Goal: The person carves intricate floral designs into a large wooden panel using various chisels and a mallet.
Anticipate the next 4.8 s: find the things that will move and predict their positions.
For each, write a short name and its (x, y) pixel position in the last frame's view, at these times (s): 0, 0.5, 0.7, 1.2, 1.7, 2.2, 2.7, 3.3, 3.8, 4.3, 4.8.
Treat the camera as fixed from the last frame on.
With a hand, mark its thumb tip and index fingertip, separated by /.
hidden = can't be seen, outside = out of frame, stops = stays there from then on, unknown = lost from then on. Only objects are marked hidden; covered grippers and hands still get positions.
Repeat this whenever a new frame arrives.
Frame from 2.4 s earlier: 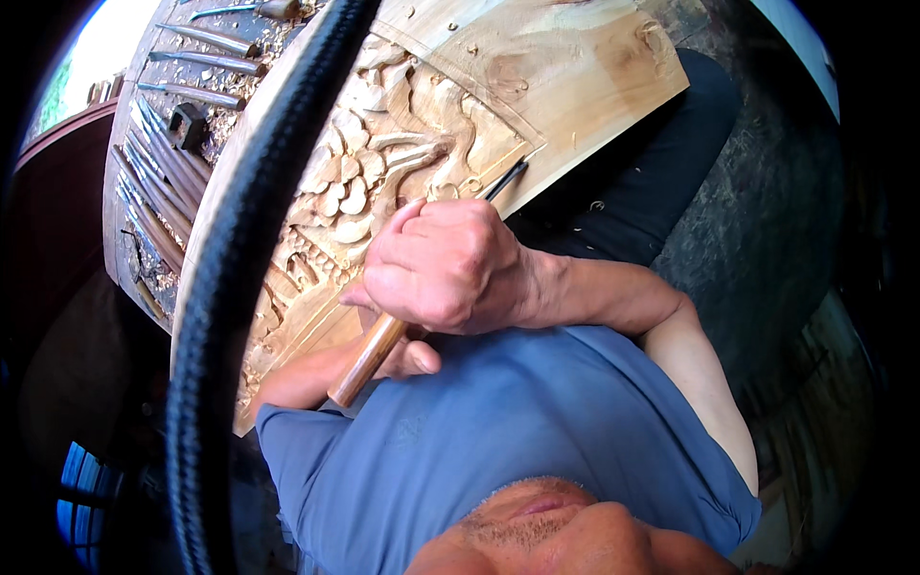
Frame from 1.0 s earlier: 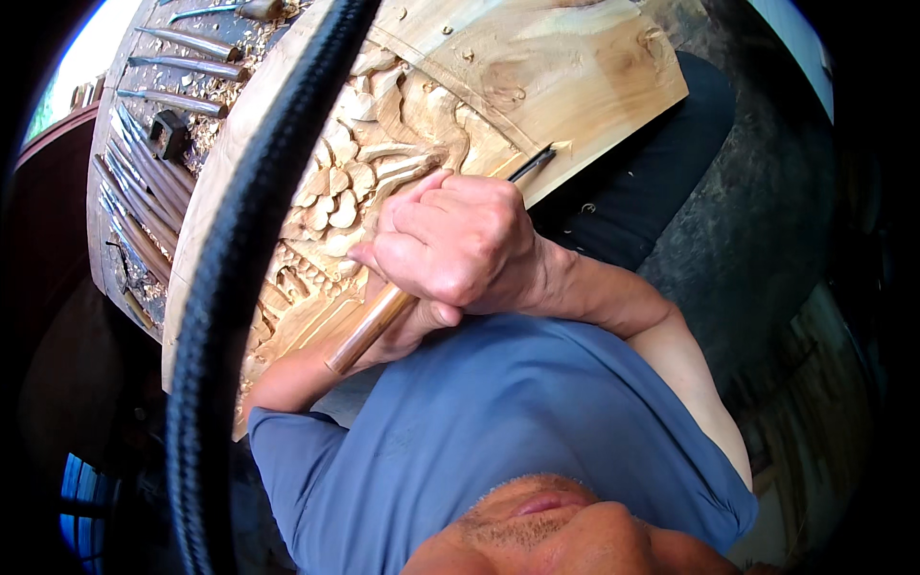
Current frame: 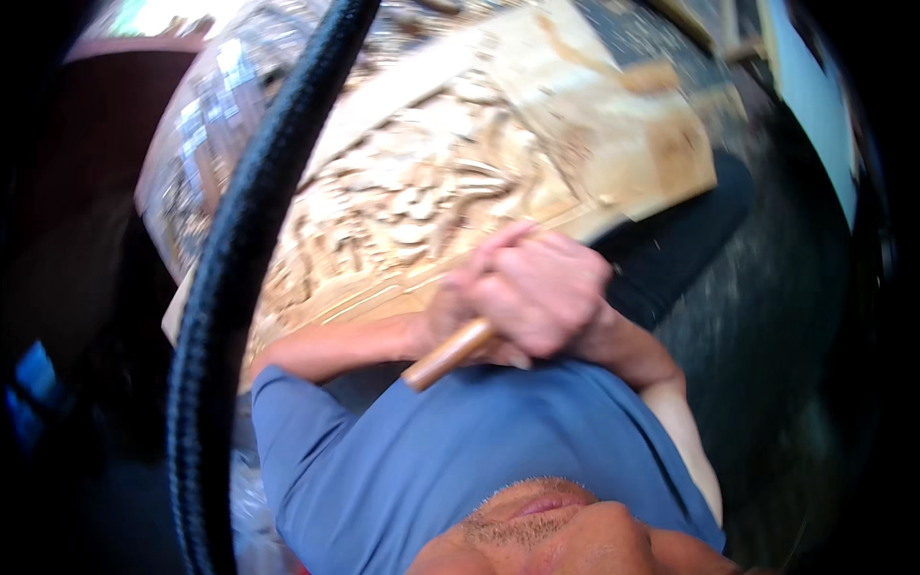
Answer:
wooden-handled carving chisel: (503, 309) (737, 238) (760, 192) (337, 3) (333, 5) outside outside (485, 1) outside outside (457, 14)
carved floral wooden panel: (338, 223) (338, 223) (338, 223) (338, 223) (338, 223) (338, 223) (338, 223) (338, 223) (338, 223) (338, 223) (305, 234)
left hand: (512, 366)/(534, 281) (574, 274)/(565, 211) (575, 359)/(585, 325) (579, 249)/(538, 248) (586, 261)/(554, 255) (569, 273)/(552, 270) (576, 345)/(574, 331) (565, 364)/(553, 347) (564, 352)/(552, 341) (575, 351)/(572, 336) (493, 206)/(488, 184)
right hand: (454, 281)/(493, 284) (772, 246)/(735, 151) (791, 193)/(730, 116) (295, 15)/(302, 19) (297, 30)/(305, 32) outside outside outside outside outside (427, 16)/(435, 6)

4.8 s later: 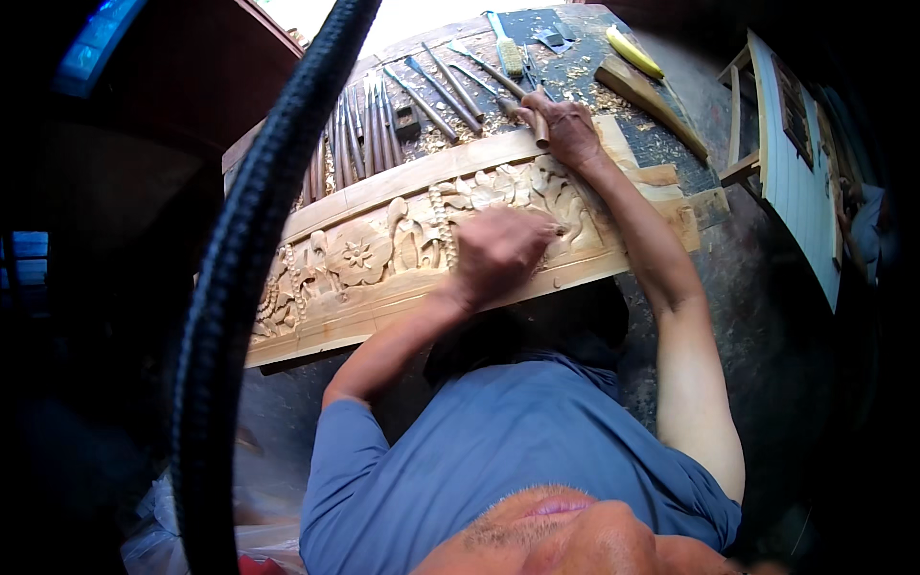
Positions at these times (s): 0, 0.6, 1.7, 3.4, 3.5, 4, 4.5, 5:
wooden-handled carving chisel: (538, 115) (544, 109) (568, 129) (495, 159) (492, 159) stops
left hand: (547, 239)/(549, 220) (473, 172)/(446, 150) (597, 206)/(597, 154) (523, 183)/(467, 115) (524, 187)/(468, 112) (524, 182)/(468, 111) (518, 190)/(447, 115) (521, 192)/(476, 122)
right hand: (519, 111)/(525, 105) (532, 109)/(535, 103) (587, 107)/(542, 118) (506, 147)/(506, 158) (504, 152)/(506, 158) (500, 163)/(503, 162) stops

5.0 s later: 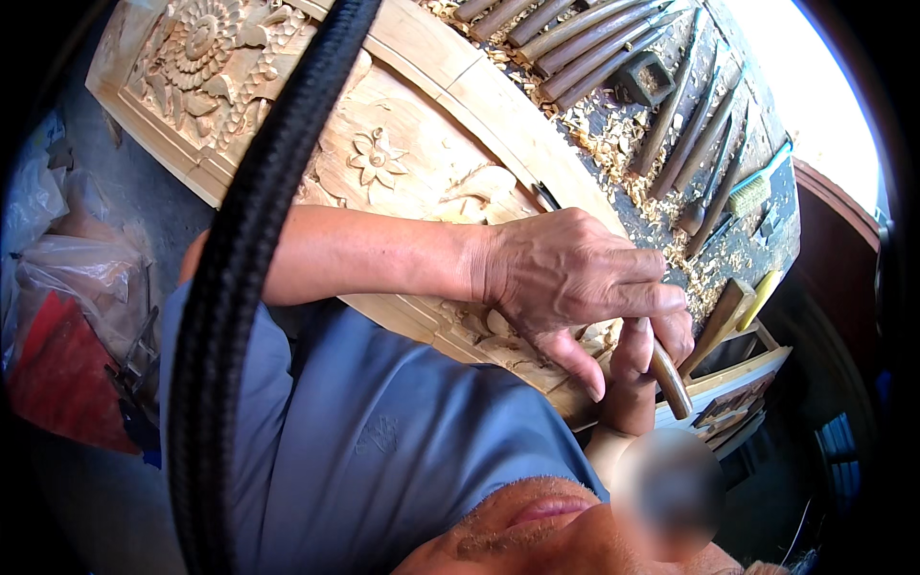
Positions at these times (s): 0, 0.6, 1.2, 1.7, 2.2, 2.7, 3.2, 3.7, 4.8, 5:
wooden-handled carving chisel: (618, 298) (610, 284) (610, 309) (609, 302) (602, 293) (595, 276) (606, 291) (596, 282) (607, 281) (606, 275)
left hand: (591, 384)/(680, 297) (602, 388)/(671, 301) (568, 401)/(669, 319) (578, 399)/(671, 304) (606, 390)/(637, 304) (635, 359)/(630, 278) (589, 399)/(666, 277) (573, 385)/(650, 277) (585, 375)/(660, 266) (581, 361)/(660, 261)
right hand: (626, 313)/(618, 291) (612, 311)/(605, 287) (613, 321)/(602, 293) (615, 319)/(604, 292) (605, 311)/(595, 283) (595, 310)/(588, 281) (609, 297)/(600, 282) (601, 292)/(586, 274) (613, 291)/(604, 272) (613, 288)/(603, 268)

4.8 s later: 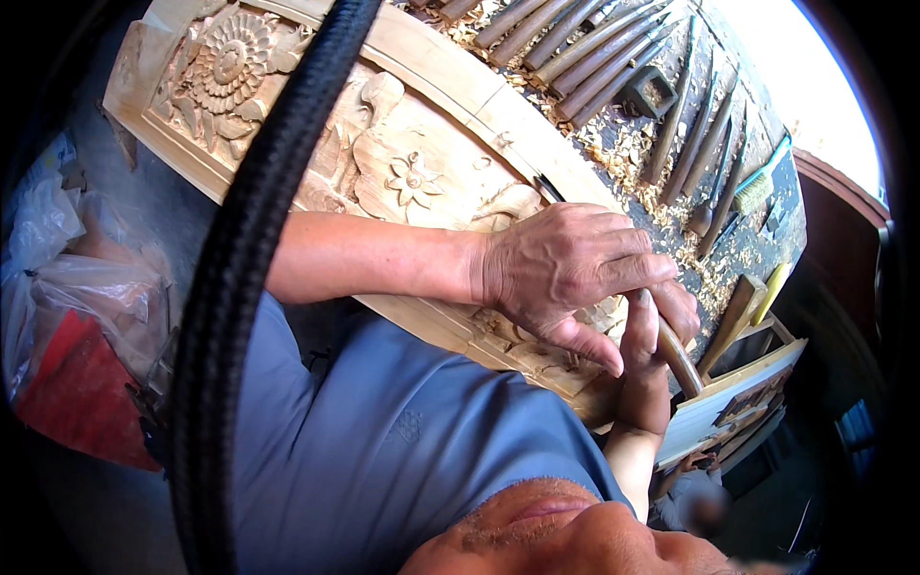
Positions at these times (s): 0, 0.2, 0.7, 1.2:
wooden-handled carving chisel: (627, 285) (625, 279) (614, 275) (588, 249)
left hand: (611, 372)/(674, 268) (607, 359)/(673, 262) (615, 360)/(653, 268) (636, 318)/(610, 246)
right hand: (632, 293)/(623, 276) (632, 290)/(622, 273) (619, 287)/(606, 276) (597, 272)/(592, 256)

